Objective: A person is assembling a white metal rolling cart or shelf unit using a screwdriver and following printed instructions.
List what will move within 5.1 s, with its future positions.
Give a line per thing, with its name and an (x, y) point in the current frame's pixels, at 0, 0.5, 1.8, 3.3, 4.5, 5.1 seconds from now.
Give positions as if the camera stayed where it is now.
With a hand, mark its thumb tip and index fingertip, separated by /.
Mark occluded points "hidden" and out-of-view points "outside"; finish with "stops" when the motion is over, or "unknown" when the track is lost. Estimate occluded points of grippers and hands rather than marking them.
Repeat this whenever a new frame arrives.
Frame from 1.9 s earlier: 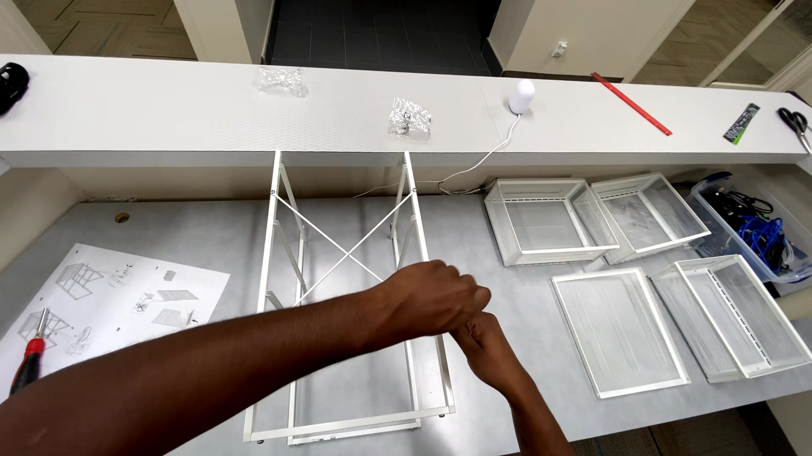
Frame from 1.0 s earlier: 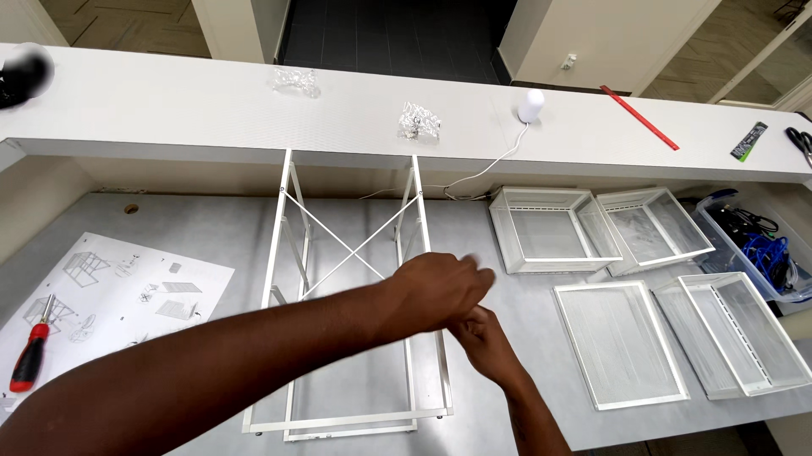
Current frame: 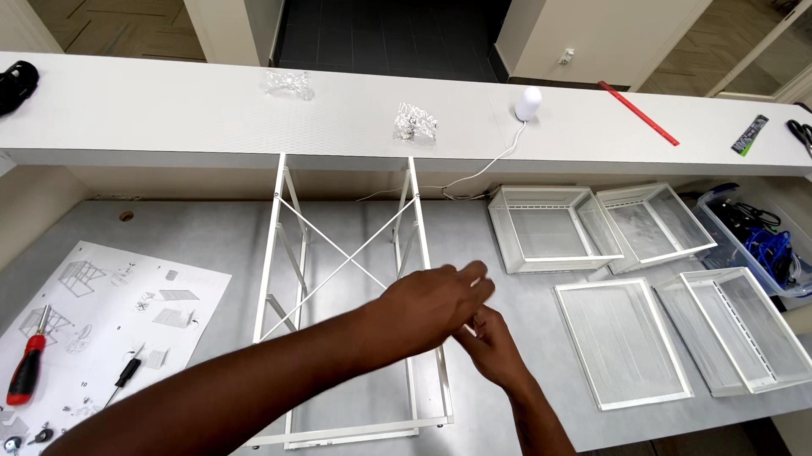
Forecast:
orange-handled screwdriver: hidden (454, 327) (479, 303) hidden (485, 318) (479, 313)
left hand: (442, 312)/(469, 302) (479, 304)/(438, 307) (470, 301)/(491, 300) (474, 324)/(482, 307) (478, 301)/(479, 285) (465, 317)/(464, 305)
right hand: (450, 320)/(445, 322) (441, 327)/(442, 333) (454, 309)/(452, 317) (461, 318)/(457, 297) (453, 323)/(459, 324) (455, 328)/(478, 330)

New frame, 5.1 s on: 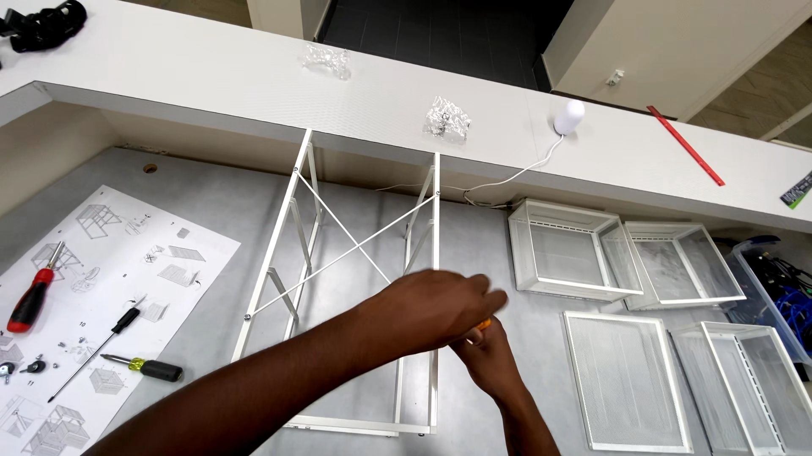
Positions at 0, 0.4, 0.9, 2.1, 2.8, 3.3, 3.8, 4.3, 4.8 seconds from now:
orange-handled screwdriver: (482, 326) (467, 310) (475, 307) (416, 317) (398, 357) (328, 332) (272, 300) (267, 299) (266, 299)
left hand: (467, 327)/(469, 315) (435, 283)/(428, 300) (432, 339)/(432, 344) (95, 399)/(90, 396) (85, 361)/(71, 358) (221, 345)/(231, 332) (242, 341)/(252, 320) (244, 340)/(254, 319) (240, 341)/(253, 312)
right hand: (455, 337)/(478, 343) (446, 323)/(441, 310) (467, 325)/(467, 297) (406, 338)/(411, 308) (388, 375)/(395, 346) (316, 343)/(333, 318) (259, 311)/(276, 290) (255, 312)/(269, 289) (254, 310)/(267, 287)

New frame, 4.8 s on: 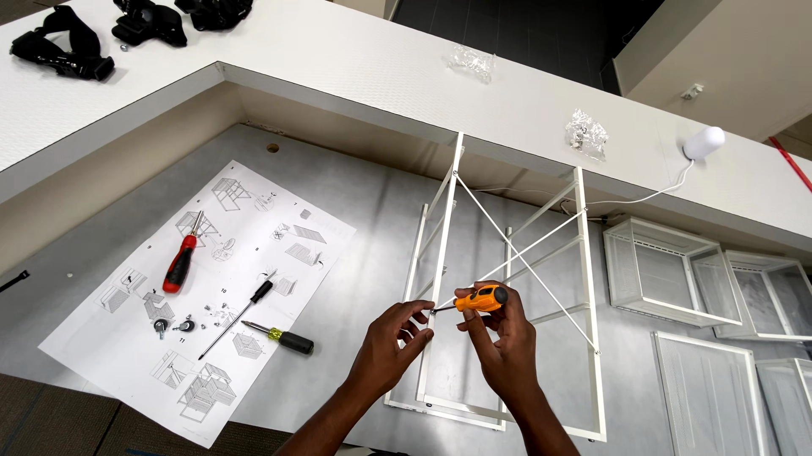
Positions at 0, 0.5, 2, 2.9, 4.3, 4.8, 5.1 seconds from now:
orange-handled screwdriver: (477, 300) (461, 295) (471, 292) (463, 322) (524, 327) (503, 368) (508, 383)
left hand: (427, 332)/(434, 306) (458, 286)/(481, 282) (429, 315)/(436, 308) (438, 311)/(439, 312) (411, 290)/(404, 305) (228, 314)/(240, 319) (223, 316)/(229, 321)
right hand: (469, 309)/(474, 289) (459, 304)/(442, 286) (449, 299)/(448, 274) (438, 315)/(442, 291) (534, 305)/(531, 292) (516, 350)/(508, 337) (518, 369)/(509, 361)

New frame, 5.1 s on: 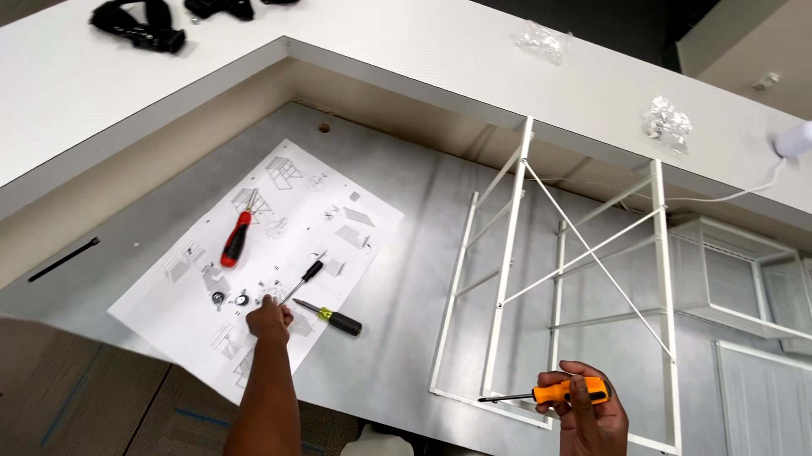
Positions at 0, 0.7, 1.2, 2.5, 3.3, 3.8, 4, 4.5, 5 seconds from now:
orange-handled screwdriver: (565, 391) (611, 225) (581, 150) (553, 121) (548, 119) (546, 130) (549, 120) (543, 136) (551, 126)
left hand: (270, 297)/(276, 302) (486, 206)/(483, 194) (525, 188)/(516, 163) (546, 116)/(547, 100) (550, 116)/(547, 109) (584, 100)/(552, 97) (562, 128)/(568, 115) (562, 115)/(550, 110) (589, 87)/(542, 107)
right hand: (577, 378)/(565, 368) (625, 218)/(628, 213) (575, 134)/(582, 136) (537, 129)/(554, 85) (530, 125)/(542, 108) (515, 134)/(526, 117) (523, 131)/(528, 120) (519, 138)/(527, 136) (525, 137)/(531, 132)

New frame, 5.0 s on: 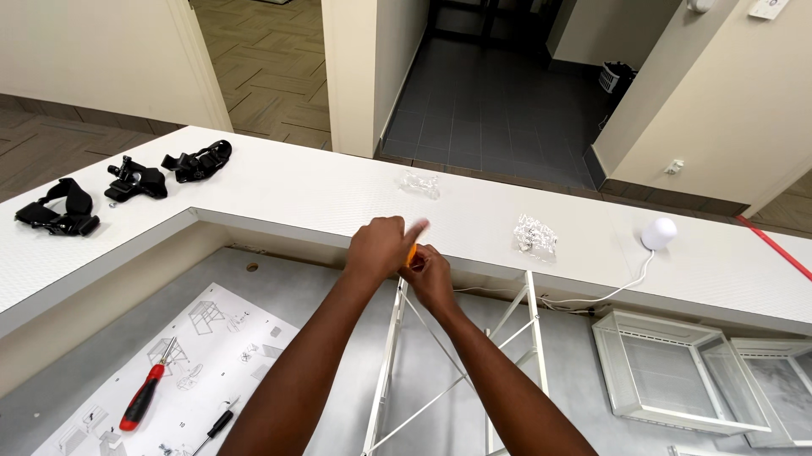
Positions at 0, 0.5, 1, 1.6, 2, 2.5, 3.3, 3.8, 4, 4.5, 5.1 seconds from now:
orange-handled screwdriver: (411, 256) (414, 247) (412, 246) (437, 270) (428, 314) (498, 368) (593, 320) (584, 305) (581, 304) (574, 308) (576, 284)
left hand: (424, 225)/(399, 242) (404, 296)/(402, 289) (402, 291)/(396, 292) (284, 396)/(283, 401) outside (191, 441)/(170, 439) (488, 363)/(505, 341) (468, 363)/(499, 350) (470, 364)/(503, 346) (473, 364)/(503, 345) (572, 287)/(593, 261)
right hand: (395, 266)/(402, 260) (407, 262)/(414, 239) (405, 255)/(411, 244) (437, 271)/(436, 265) (428, 317)/(424, 305) (499, 372)/(497, 360) (586, 319)/(597, 315) (574, 306)/(579, 304) (573, 305)/(577, 302) (569, 314)/(568, 305) (567, 292)/(554, 280)

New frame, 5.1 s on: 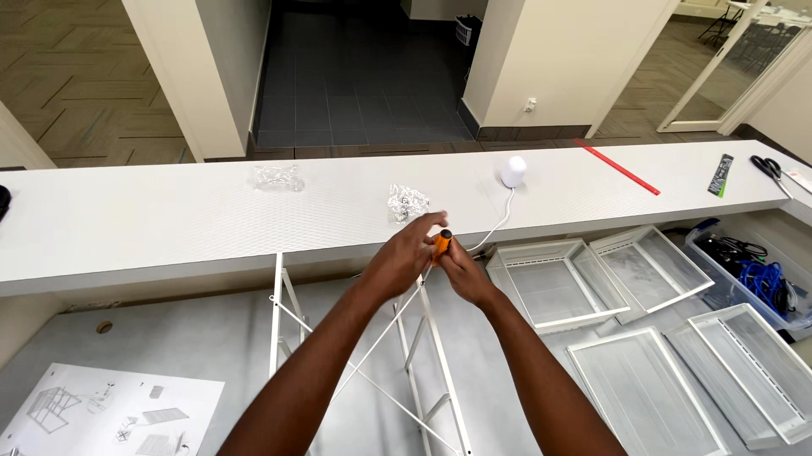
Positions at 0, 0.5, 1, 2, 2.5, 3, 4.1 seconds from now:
orange-handled screwdriver: (441, 244) (437, 244) hidden hidden (433, 237) (476, 240) (423, 412)
left hand: (435, 249)/(447, 220) (442, 260)/(461, 231) (438, 245)/(435, 240) (446, 256)/(451, 244) (418, 262)/(422, 258) (418, 277)/(411, 274) outside
right hand: (439, 252)/(426, 244) (431, 255)/(419, 250) (422, 263)/(420, 259) (422, 267)/(415, 270) (423, 248)/(416, 244) (458, 249)/(455, 239) (407, 425)/(403, 408)

